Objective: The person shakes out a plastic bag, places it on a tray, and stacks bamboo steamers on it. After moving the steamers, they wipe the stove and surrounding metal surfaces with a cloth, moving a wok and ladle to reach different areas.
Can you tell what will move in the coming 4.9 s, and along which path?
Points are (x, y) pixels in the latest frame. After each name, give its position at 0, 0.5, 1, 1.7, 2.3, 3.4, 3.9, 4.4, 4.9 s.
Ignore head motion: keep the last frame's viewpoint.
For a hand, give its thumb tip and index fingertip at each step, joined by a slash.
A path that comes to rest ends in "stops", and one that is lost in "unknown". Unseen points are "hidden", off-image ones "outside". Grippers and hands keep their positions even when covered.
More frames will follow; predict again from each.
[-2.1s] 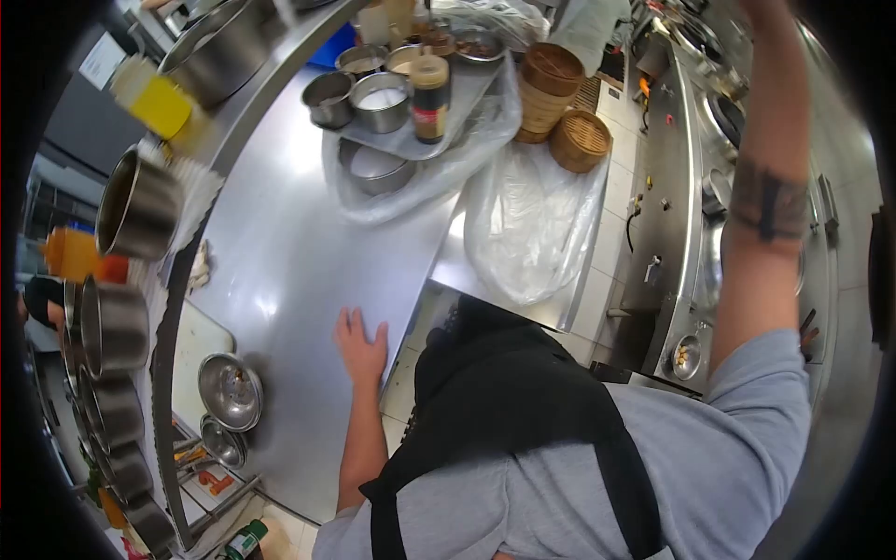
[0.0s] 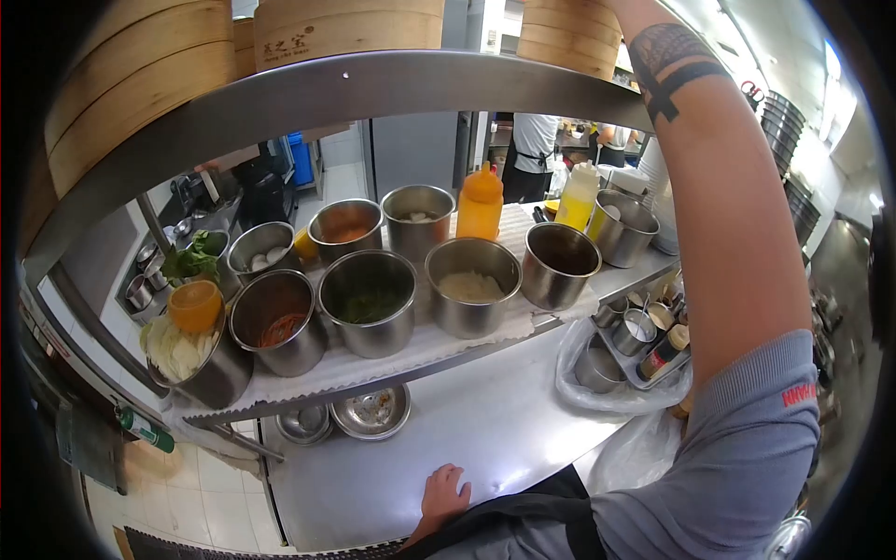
short tan bamboo steamer stack: hidden hidden hidden (681, 438) (681, 415) hidden (676, 418) stops
tall tan bamboo steamer stack: (137, 84) (137, 84) hidden hidden hidden (129, 38) (721, 356) (764, 420) (711, 472)

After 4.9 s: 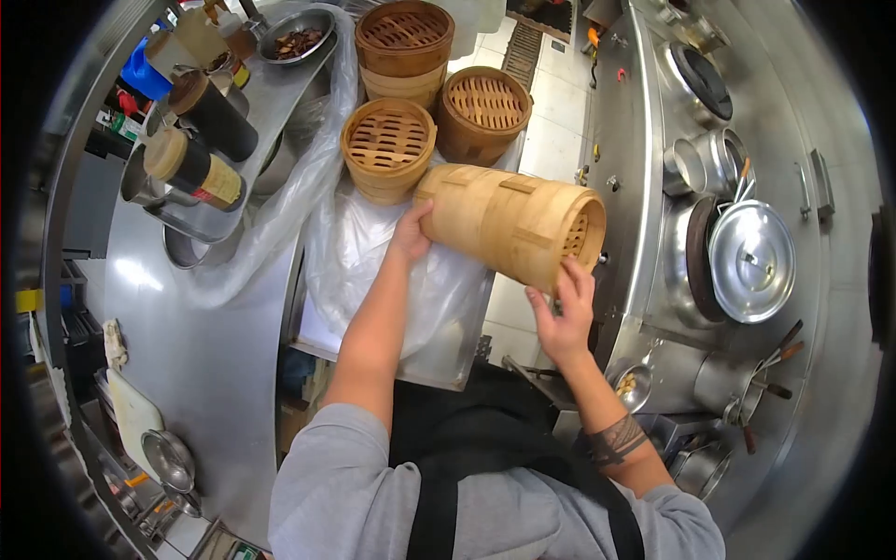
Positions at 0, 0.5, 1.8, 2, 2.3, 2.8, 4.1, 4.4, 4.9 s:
tall tan bamboo steamer stack: (510, 224) (494, 165) (471, 184) stops
dark brown bamboo steamer stack: hidden hidden hidden hidden hidden (258, 71) (372, 97) (367, 110) hidden
left hand: (433, 198)/(445, 190) (425, 217)/(411, 211) unknown
right hand: (533, 292)/(551, 265) (477, 207)/(481, 180) unknown

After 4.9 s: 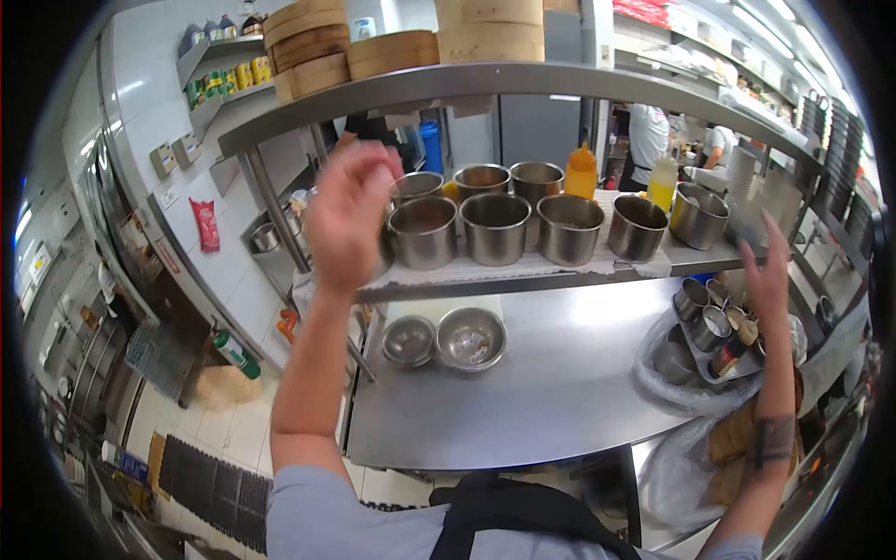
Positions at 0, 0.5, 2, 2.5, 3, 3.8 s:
golden bamboo steamer basket: (312, 77) (312, 77) hidden hidden hidden (744, 464)
light brown bamboo steamer baskets: (305, 31) (305, 31) hidden hidden hidden (809, 429)
left hand: (395, 179)/(396, 159) (366, 16)/outside unknown
right hand: (751, 248)/(769, 218) (404, 70)/(407, 47) unknown

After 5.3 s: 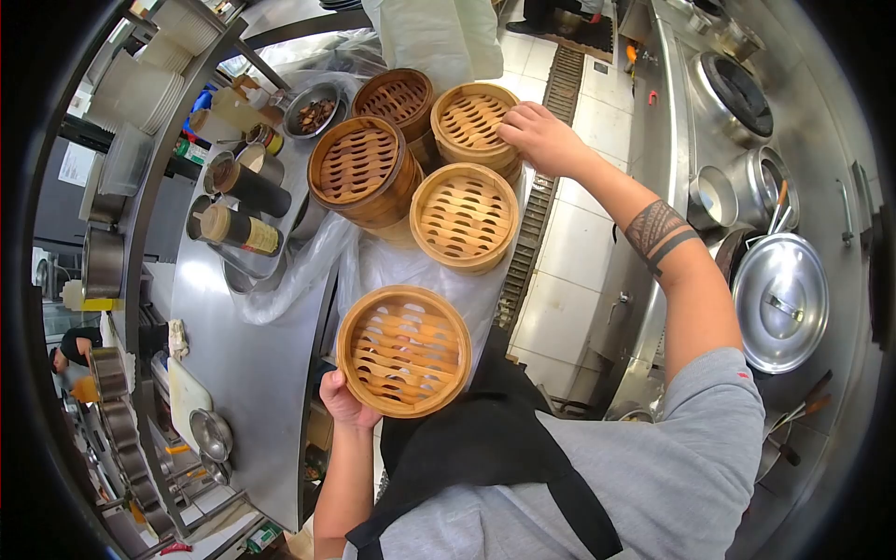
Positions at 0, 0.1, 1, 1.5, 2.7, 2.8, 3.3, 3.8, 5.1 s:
golden bamboo steamer basket: (403, 351) (406, 352) (422, 366) (422, 372) (344, 402) (346, 402) (354, 277) (359, 268) hidden
light brown bamboo steamer baskets: (475, 126) (476, 126) (481, 124) (471, 124) (377, 286) (370, 274) (371, 284) (372, 295) (372, 295)
left hand: (339, 374)/(369, 333) (342, 375)/(374, 334) (356, 389)/(384, 348) (360, 394)/(385, 355) (301, 405)/(319, 386) (300, 404)/(319, 385) (307, 281)/(326, 265) (315, 270)/(327, 264) unknown
right hand: (526, 150)/(506, 130) (527, 140)/(514, 130) (522, 155)/(510, 139) (511, 157)/(498, 140) (387, 325)/(383, 320) (379, 312)/(374, 307) (358, 290)/(379, 260) (366, 256)/(386, 258) unknown

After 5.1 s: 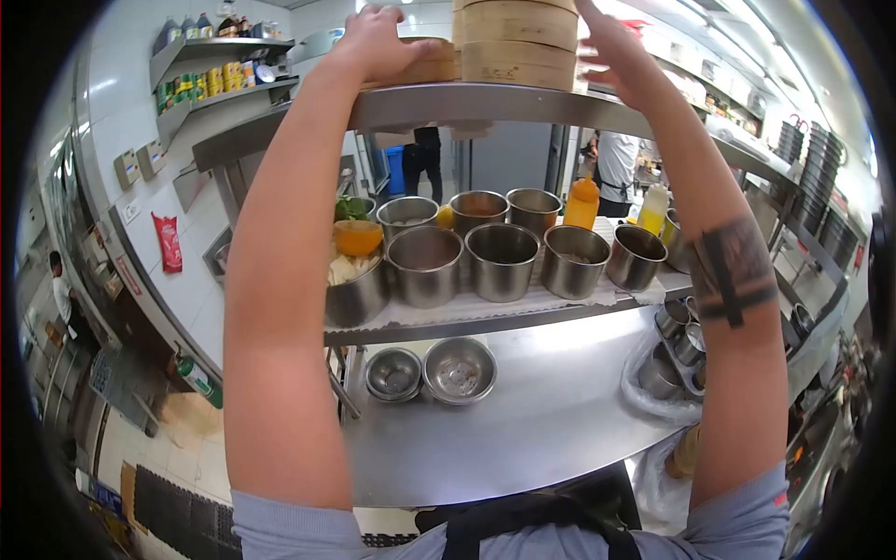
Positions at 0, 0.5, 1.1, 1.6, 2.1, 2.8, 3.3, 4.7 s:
small pale bamboo steamer stack: (515, 42) (700, 223) (772, 410) (721, 496) (721, 485) (695, 484) (681, 483) hidden
single tan bamboo steamer basket: (417, 63) hidden hidden hidden hidden hidden hidden (594, 94)

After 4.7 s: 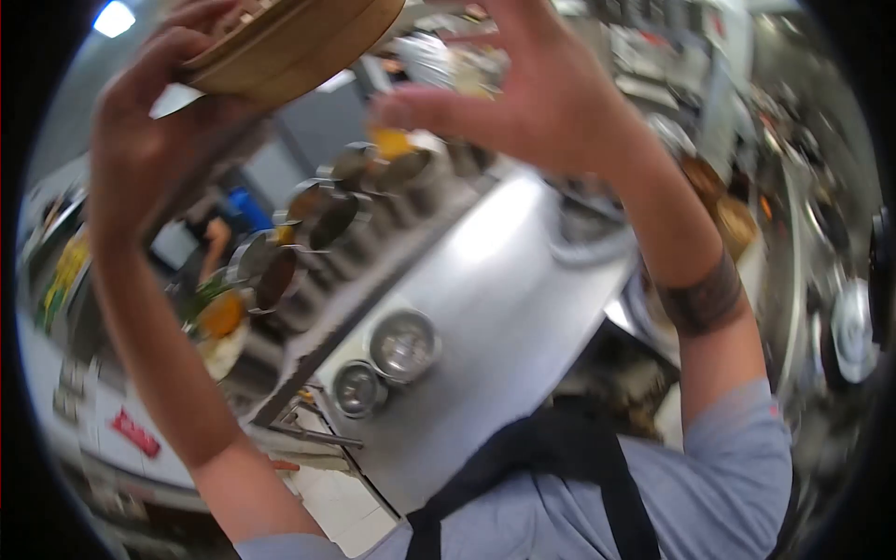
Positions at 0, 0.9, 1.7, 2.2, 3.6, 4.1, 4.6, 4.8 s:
single tan bamboo steamer basket: (291, 42) (670, 236) stops
tall pale bamboo steamer stack: hidden hidden (227, 62) (227, 62) hidden hidden hidden (788, 196)
left hand: (230, 97)/(231, 54) (675, 328)/(671, 314) (457, 214)/(447, 173) (165, 127)/(153, 114) unknown
right hand: (334, 78)/outside (685, 253)/(690, 240) (651, 130)/(644, 83) outside/(267, 15) unknown

